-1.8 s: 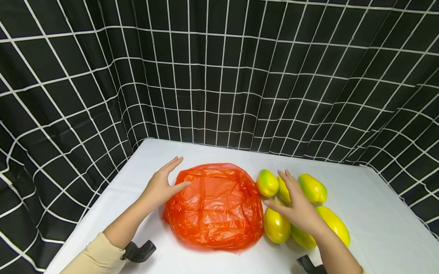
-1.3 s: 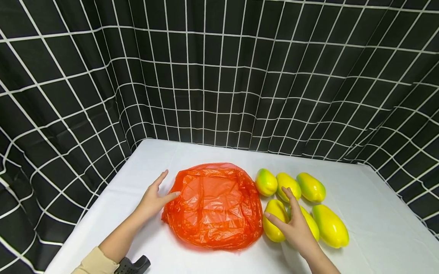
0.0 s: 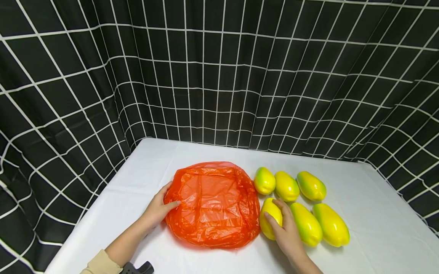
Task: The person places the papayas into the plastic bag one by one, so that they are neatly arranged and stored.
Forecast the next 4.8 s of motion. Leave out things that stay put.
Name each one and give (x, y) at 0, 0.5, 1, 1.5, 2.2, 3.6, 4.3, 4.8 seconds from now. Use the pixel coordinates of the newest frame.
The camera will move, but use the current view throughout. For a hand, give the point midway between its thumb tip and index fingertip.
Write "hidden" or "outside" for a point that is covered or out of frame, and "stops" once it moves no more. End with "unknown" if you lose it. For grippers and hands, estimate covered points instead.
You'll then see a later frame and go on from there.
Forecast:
yellow papaya: (271, 219) (271, 219) (271, 216) (270, 206) (247, 183) (187, 177) (187, 181) (186, 181)
right hand: (273, 206) (275, 207) (277, 203) (277, 192) (256, 171) (193, 165) (192, 169) (191, 170)

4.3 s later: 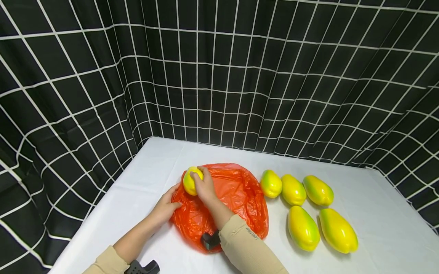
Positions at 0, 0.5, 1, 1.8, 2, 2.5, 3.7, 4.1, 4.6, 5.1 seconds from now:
right hand: (199, 169) (198, 171) (200, 169) (232, 153) (241, 153) (265, 156) (274, 169) (270, 173) (274, 176) (275, 178)

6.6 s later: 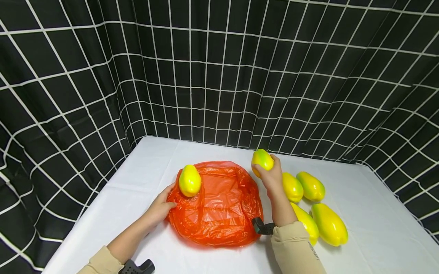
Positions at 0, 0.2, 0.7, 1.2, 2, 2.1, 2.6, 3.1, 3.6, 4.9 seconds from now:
yellow-green papaya: (262, 163) (258, 161) (244, 159) (225, 160) (211, 168) (211, 169) (211, 175) stops
right hand: (268, 160) (263, 158) (248, 156) (229, 157) (216, 164) (215, 166) (215, 172) (214, 173) (214, 173) (242, 162)

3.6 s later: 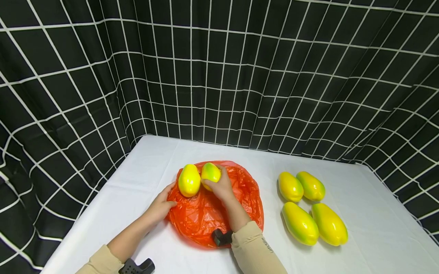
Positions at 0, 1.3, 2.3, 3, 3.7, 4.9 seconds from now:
right hand: (214, 173) (243, 161) (308, 185) (316, 198) (307, 204) (297, 211)

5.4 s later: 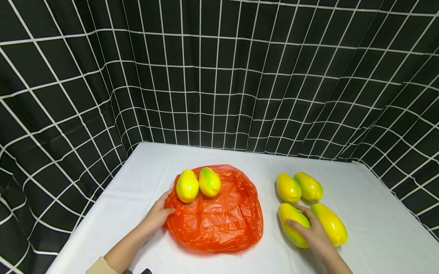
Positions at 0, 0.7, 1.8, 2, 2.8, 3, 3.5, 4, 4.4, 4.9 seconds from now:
yellow-green papaya: (295, 225) (295, 225) (299, 204) (298, 198) (255, 174) (245, 170) (234, 170) (229, 177) stops
right hand: (295, 211) (295, 212) (301, 191) (300, 184) (257, 163) (247, 159) (237, 160) (232, 167) stops

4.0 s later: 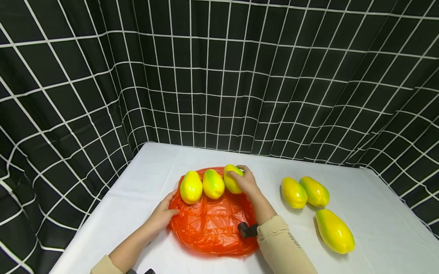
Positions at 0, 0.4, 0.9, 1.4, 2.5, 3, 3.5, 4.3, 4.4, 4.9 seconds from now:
right hand: (237, 170) (236, 173) (236, 173) (237, 172) (277, 163) (295, 167) (305, 174) (297, 184) (296, 185) (294, 187)

